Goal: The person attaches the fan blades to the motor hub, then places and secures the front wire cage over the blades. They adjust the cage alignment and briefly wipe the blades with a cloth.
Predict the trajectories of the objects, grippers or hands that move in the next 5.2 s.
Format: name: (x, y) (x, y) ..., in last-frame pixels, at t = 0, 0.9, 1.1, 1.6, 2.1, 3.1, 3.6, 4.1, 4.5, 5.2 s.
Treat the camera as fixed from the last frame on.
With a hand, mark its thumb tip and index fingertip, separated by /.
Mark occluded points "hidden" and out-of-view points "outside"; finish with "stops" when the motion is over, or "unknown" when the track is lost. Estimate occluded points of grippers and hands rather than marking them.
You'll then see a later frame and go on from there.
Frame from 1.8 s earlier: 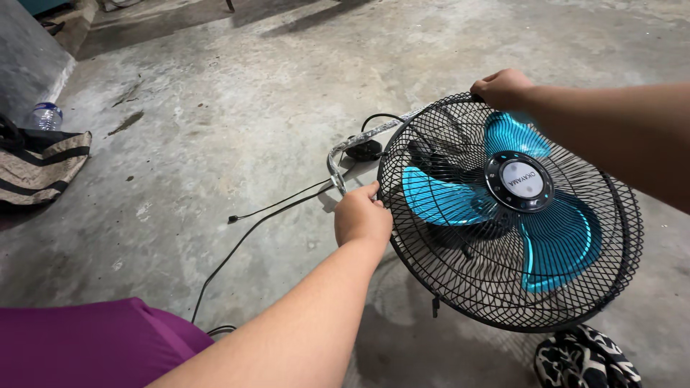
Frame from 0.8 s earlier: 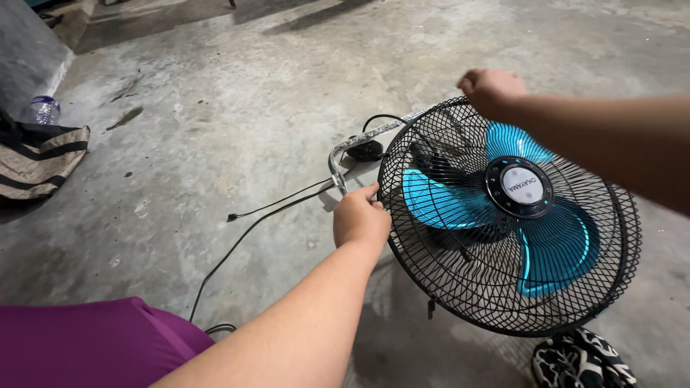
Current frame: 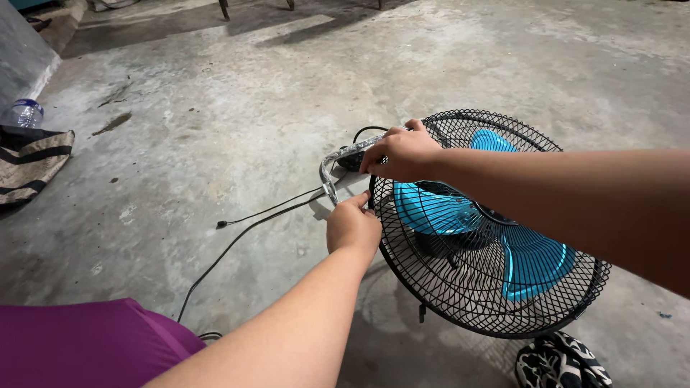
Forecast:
black wire-cage fan with blue blades: (483, 223) (493, 221) (488, 225) (493, 214) (498, 212) (492, 211) (492, 213) (492, 211) (489, 208) (484, 213)
left hand: (368, 213)/(368, 193) (372, 216)/(375, 191) (370, 215)/(371, 190) (385, 217)/(376, 212) (414, 252)/(398, 243) (422, 260)/(411, 247) (420, 260)/(405, 249) (399, 253)/(397, 247) (428, 268)/(429, 272) (437, 290)/(426, 283)
right hand: (372, 174)/(368, 174) (362, 171)/(370, 173) (362, 170)/(368, 163) (404, 294)/(430, 319) (435, 313)/(446, 301) (460, 303)/(487, 326) (458, 298)/(459, 304) (514, 326)/(508, 330) (572, 301)/(561, 297) (562, 307)/(549, 300)

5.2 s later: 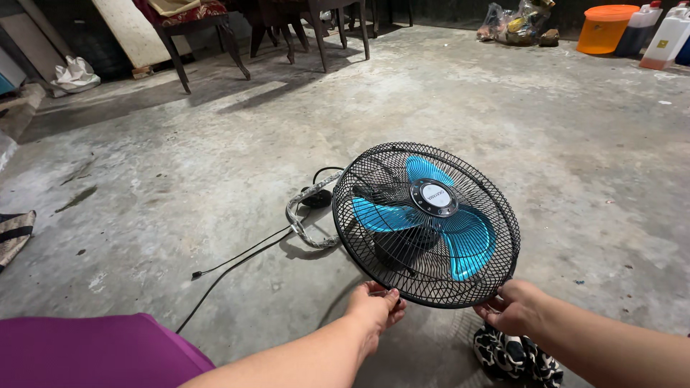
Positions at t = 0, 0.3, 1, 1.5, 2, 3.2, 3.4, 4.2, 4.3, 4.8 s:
black wire-cage fan with blue blades: (424, 223) (425, 223) (423, 223) (404, 226) (408, 230) (399, 229) (405, 230) (425, 233) (420, 235) (410, 240)
black-and-white patterned cloth: (515, 358) (515, 358) (515, 358) (515, 358) (515, 358) (515, 358) (515, 358) (414, 184) (399, 183) (376, 164)
left hand: (396, 292)/(387, 288) (397, 291)/(389, 289) (388, 291)/(390, 296) (342, 281)/(352, 284) (350, 287)/(352, 292) (341, 274)/(342, 283) (341, 252)/(311, 240) (388, 205)/(364, 199) (370, 202)/(353, 193) (318, 214)/(324, 210)
right hand: (496, 290)/(486, 286) (493, 289)/(486, 286) (484, 291)/(476, 287) (499, 253)/(480, 265) (460, 231)/(470, 253) (466, 237)/(467, 257) (491, 313)/(511, 290) (426, 190)/(430, 177) (395, 196)/(416, 175) (389, 178)/(384, 157)

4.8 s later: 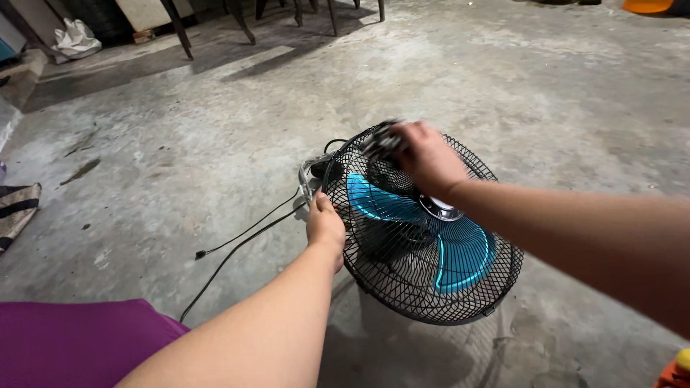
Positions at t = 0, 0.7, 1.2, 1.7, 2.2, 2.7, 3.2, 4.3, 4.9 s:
black-and-white patterned cloth: (387, 141) (349, 158) (389, 174) (380, 192) (485, 274) (496, 183) (393, 178) (442, 130) (455, 132)
left hand: (320, 195)/(327, 190) (336, 177)/(315, 179) (361, 181)/(316, 176) (364, 182)/(319, 176) (371, 179)/(322, 172) (372, 177)/(324, 170) (367, 181)/(321, 174) stops
right hand: (400, 155)/(395, 132) (369, 184)/(360, 159) (401, 197)/(400, 173) (384, 220)/(389, 188) (504, 280)/(493, 254) (505, 190)/(505, 167) (397, 195)/(397, 169) (440, 140)/(444, 121) (455, 145)/(451, 127)

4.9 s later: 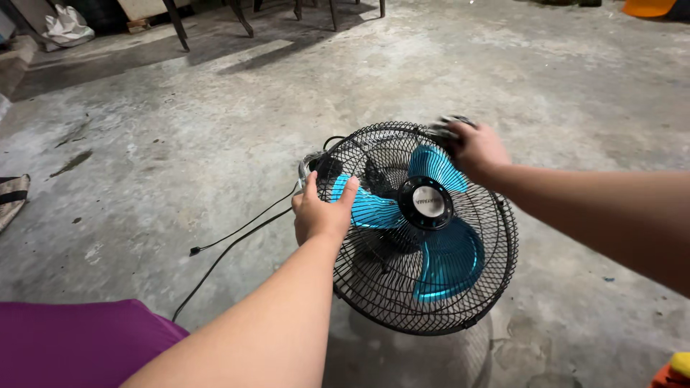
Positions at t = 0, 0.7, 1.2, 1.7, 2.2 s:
black-and-white patterned cloth: (452, 134) (496, 202) (454, 230) (406, 237) (486, 232)
right hand: (452, 146)/(449, 128) (501, 215)/(506, 194) (468, 249)/(463, 220) (413, 272)/(410, 239) (483, 255)/(494, 226)

